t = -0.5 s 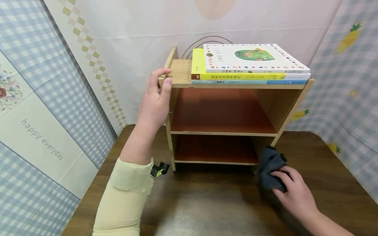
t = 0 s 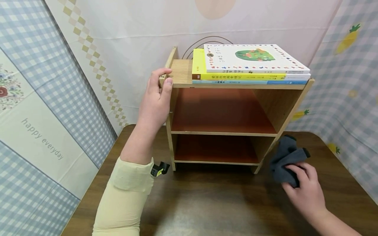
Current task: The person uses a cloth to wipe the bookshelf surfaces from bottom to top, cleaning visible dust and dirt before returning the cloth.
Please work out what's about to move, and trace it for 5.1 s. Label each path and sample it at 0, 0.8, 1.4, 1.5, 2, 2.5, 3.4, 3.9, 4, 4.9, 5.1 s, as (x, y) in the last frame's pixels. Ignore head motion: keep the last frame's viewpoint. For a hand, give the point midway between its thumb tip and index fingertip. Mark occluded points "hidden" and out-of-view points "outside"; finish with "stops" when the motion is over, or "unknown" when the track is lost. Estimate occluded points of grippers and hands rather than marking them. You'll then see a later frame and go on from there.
dark gray cleaning cloth: (288, 161) (291, 138) (282, 134) (282, 134) (281, 136) (278, 138) (277, 137) (274, 137) (271, 137) (256, 135) (254, 135)
right hand: (286, 172) (290, 147) (278, 143) (278, 142) (275, 143) (260, 144) (254, 146) (250, 147) (248, 147) (232, 148) (230, 147)

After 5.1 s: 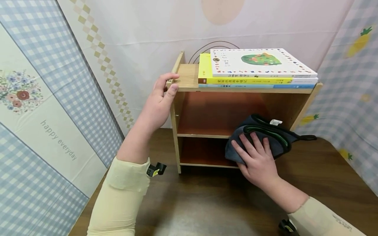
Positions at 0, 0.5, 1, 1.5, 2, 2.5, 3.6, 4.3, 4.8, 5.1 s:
dark gray cleaning cloth: (260, 138) (252, 137) (242, 137) (230, 135) (216, 135) (206, 135) (196, 136) (195, 142) (193, 150) (194, 152)
right hand: (236, 151) (229, 151) (221, 150) (209, 150) (197, 150) (187, 149) (178, 150) (178, 155) (177, 161) (179, 163)

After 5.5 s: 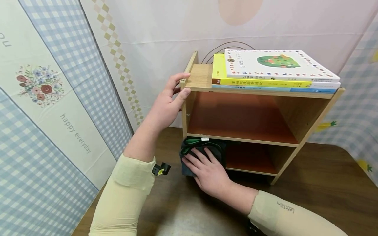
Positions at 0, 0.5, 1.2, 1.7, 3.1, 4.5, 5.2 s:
dark gray cleaning cloth: (203, 155) (206, 159) (207, 157) (204, 155) (203, 157) (221, 170) (240, 159)
right hand: (189, 166) (194, 172) (196, 167) (199, 161) (204, 165) (225, 180) (244, 170)

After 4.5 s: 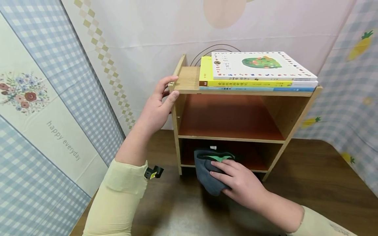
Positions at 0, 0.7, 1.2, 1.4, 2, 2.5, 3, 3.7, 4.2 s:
dark gray cleaning cloth: (213, 170) (230, 158) (248, 135) (254, 126) (265, 117) (274, 116) (278, 114) (274, 114) (271, 118)
right hand: (217, 180) (233, 168) (248, 147) (256, 140) (268, 127) (270, 124) (271, 119) (259, 120) (255, 125)

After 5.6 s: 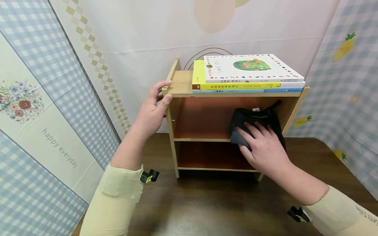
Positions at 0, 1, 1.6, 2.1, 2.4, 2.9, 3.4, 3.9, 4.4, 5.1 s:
dark gray cleaning cloth: (256, 128) (247, 128) (233, 128) (221, 129) (211, 128) (199, 128) (198, 128) (199, 126) (200, 119) (193, 113)
right hand: (240, 136) (227, 136) (213, 137) (202, 137) (193, 138) (180, 139) (180, 138) (184, 134) (191, 122) (192, 105)

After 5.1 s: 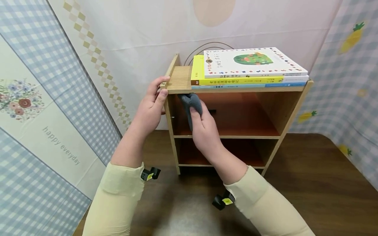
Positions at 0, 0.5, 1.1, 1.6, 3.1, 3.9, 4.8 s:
dark gray cleaning cloth: (193, 109) (179, 115) (177, 114) (181, 119) (189, 127) (188, 127) (207, 125)
right hand: (191, 101) (175, 103) (180, 119) (185, 128) (182, 141) (190, 140) (212, 136)

